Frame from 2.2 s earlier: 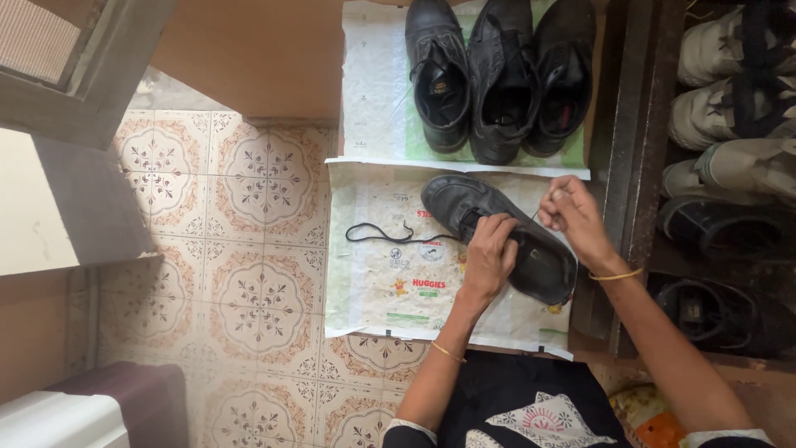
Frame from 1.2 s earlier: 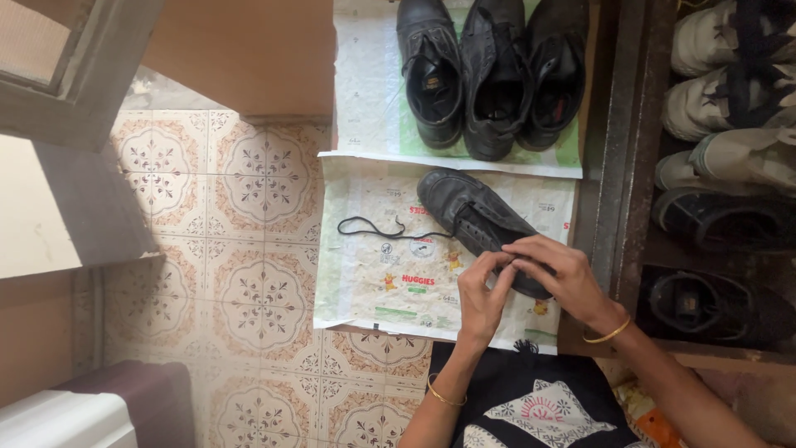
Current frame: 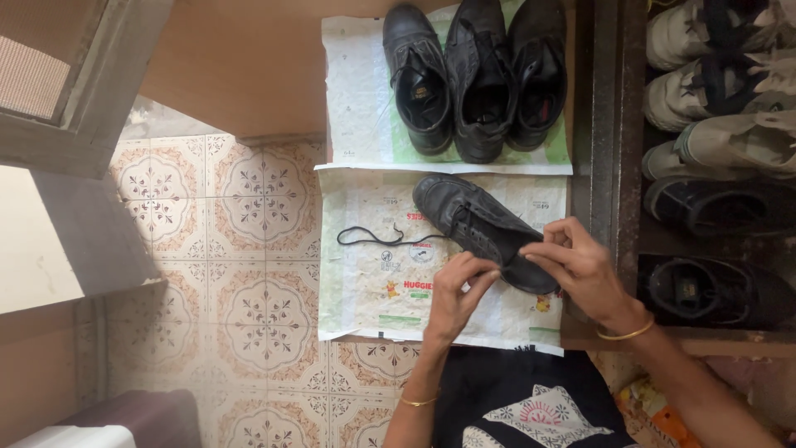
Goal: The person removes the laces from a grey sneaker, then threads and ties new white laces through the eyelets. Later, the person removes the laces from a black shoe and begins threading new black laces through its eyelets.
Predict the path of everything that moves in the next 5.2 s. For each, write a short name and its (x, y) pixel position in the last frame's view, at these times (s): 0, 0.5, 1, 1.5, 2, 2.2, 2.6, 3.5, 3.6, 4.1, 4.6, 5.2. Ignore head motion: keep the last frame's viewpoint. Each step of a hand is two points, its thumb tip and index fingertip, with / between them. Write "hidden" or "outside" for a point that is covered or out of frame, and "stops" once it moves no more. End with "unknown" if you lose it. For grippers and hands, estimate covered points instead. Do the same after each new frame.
left hand: (492, 271)/(489, 264) (500, 270)/(496, 262) (501, 270)/(507, 263) (505, 267)/(507, 267) (514, 264)/(511, 253) (507, 255)/(504, 250) (495, 246)/(492, 243) (507, 243)/(502, 242) (507, 242)/(503, 244) (506, 254)/(506, 257) (501, 252)/(497, 248) (498, 250)/(494, 247)
right hand: (531, 257)/(526, 240) (512, 268)/(511, 257) (511, 268)/(510, 257) (525, 272)/(515, 259) (518, 250)/(533, 269) (525, 244)/(529, 232) (509, 234)/(501, 222) (513, 243)/(503, 232) (513, 243)/(501, 232) (512, 246)/(502, 242) (507, 243)/(506, 244) (506, 243)/(501, 238)

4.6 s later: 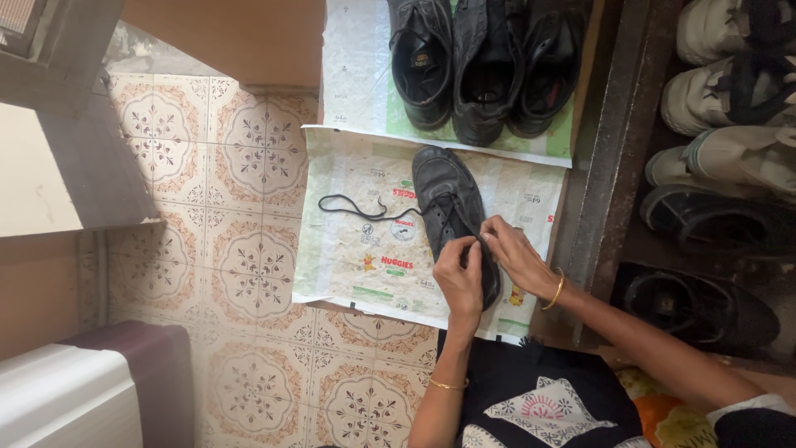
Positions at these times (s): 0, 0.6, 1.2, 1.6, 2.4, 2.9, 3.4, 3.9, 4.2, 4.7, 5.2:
black shoe: (455, 219) (465, 220) (466, 223) (469, 213) (477, 211) (468, 224) (464, 220) (464, 220) (464, 220) (464, 220) (465, 213)
black shoelace: (408, 212) (409, 210) (502, 215) (538, 198) (525, 208) (390, 203) (410, 210) (405, 183) (400, 180) (393, 183) (399, 185)
left hand: (475, 244)/(473, 239) (476, 241)/(473, 236) (467, 262)/(440, 220) (459, 263)/(452, 217) (484, 225)/(491, 216) (439, 215)/(440, 191) (389, 223)/(394, 203) (372, 204)/(371, 175) (416, 216)/(410, 196) (418, 240)/(413, 217) (460, 204)/(459, 195)
right hand: (486, 234)/(486, 234) (484, 235)/(480, 229) (537, 186)/(534, 186) (575, 166)/(578, 164) (607, 157)/(628, 140) (584, 181)/(595, 150) (572, 201)/(569, 194) (452, 259)/(443, 261) (497, 244)/(471, 247) (517, 232)/(478, 235) (485, 236)/(482, 219)

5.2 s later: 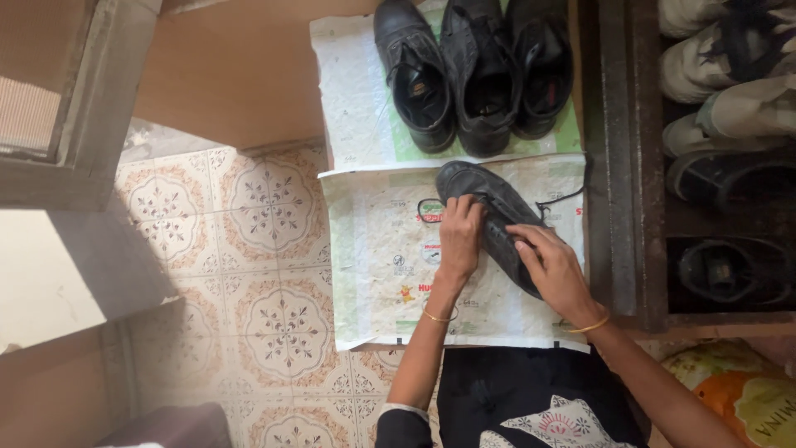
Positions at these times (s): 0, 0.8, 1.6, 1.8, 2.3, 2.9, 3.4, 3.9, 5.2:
black shoe: (498, 221) (501, 218) (501, 218) (501, 218) (501, 218) (501, 218) (505, 209) (514, 206) (512, 216)
black shoelace: (425, 207) (442, 230) (434, 226) (436, 227) (442, 224) (444, 228) (444, 213) (470, 249) (467, 256)
left hand: (486, 214)/(483, 206) (424, 228)/(421, 227) (481, 258)/(478, 250) (484, 262)/(479, 253) (489, 270)/(474, 256) (487, 272)/(492, 255) (473, 239)/(473, 234) (471, 211)/(468, 205) (474, 213)/(473, 211)
right hand: (520, 241)/(512, 225) (496, 243)/(481, 244) (497, 261)/(494, 245) (496, 256)/(492, 245) (501, 276)/(493, 247) (499, 258)/(502, 279) (528, 248)/(523, 244) (499, 223)/(484, 216) (480, 218)/(478, 216)

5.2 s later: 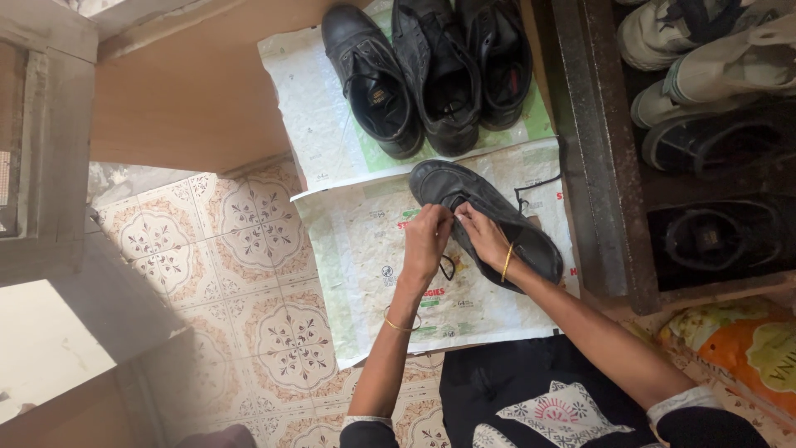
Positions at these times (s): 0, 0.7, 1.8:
black shoe: (491, 214) (491, 209) (432, 234)
black shoelace: (448, 265) (446, 263) (527, 224)
left hand: (450, 219)/(448, 217) (451, 219)/(450, 210) (413, 250)/(404, 244)
right hand: (462, 218)/(460, 216) (464, 214)/(462, 211) (742, 282)/(724, 260)

